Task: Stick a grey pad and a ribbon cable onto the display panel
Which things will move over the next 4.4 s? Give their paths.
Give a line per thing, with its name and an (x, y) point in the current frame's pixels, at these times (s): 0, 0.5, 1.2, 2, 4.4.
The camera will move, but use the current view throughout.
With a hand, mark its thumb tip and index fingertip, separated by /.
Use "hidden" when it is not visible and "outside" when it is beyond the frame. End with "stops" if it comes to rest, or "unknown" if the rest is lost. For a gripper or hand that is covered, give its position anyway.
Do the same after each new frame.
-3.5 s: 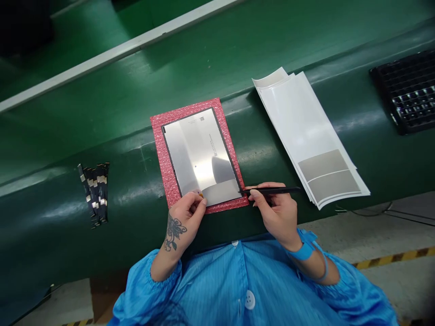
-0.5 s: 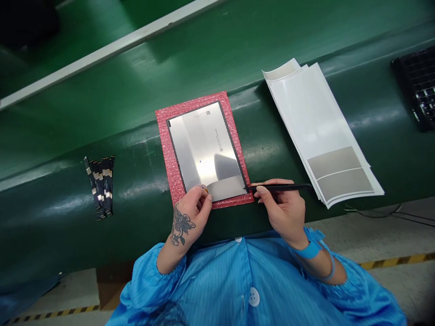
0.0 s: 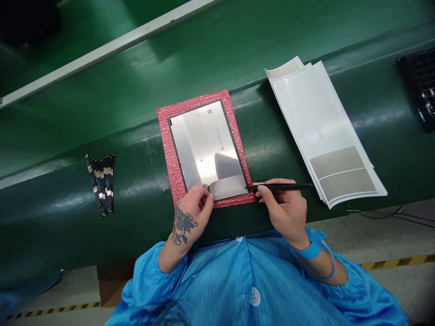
grey adhesive pad: (228, 187) (228, 186) (227, 187) (227, 186) (214, 191)
left hand: (209, 195)/(208, 204) (210, 195)/(210, 204) (209, 195)/(204, 204) (255, 217)/(241, 181) (87, 202)/(89, 207)

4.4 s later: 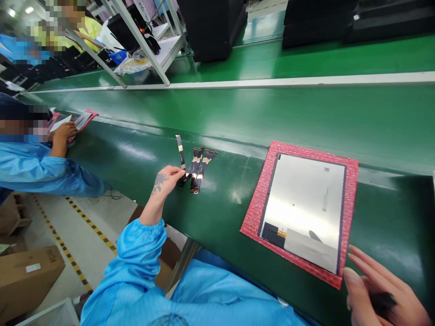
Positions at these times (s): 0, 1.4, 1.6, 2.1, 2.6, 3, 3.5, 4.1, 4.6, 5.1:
display panel on pink bubble wrap: (304, 208) (304, 208) (304, 208) (304, 208) (304, 208) (304, 208) (304, 208) (299, 208) (281, 156) (278, 115)
grey adhesive pad: (311, 250) (311, 250) (311, 250) (311, 250) (311, 250) (311, 250) (311, 250) (310, 251) (251, 169) (254, 114)
black tweezers: hidden (315, 230) (307, 229) (298, 228) (296, 228) (293, 228) (309, 222) (341, 271) (374, 304) (357, 301)
black ribbon cable: (181, 159) (324, 208) (315, 207) (302, 204) (300, 203) (301, 205) (294, 205) (289, 206) (272, 151) (275, 108)
left hand: (186, 172)/(184, 175) (275, 237)/(284, 230) (273, 238)/(284, 233) (270, 240)/(282, 238) (269, 239)/(282, 238) (268, 242)/(283, 239) (275, 245)/(283, 233) (274, 218)/(263, 202) (280, 142)/(266, 137) (293, 56)/(277, 54)

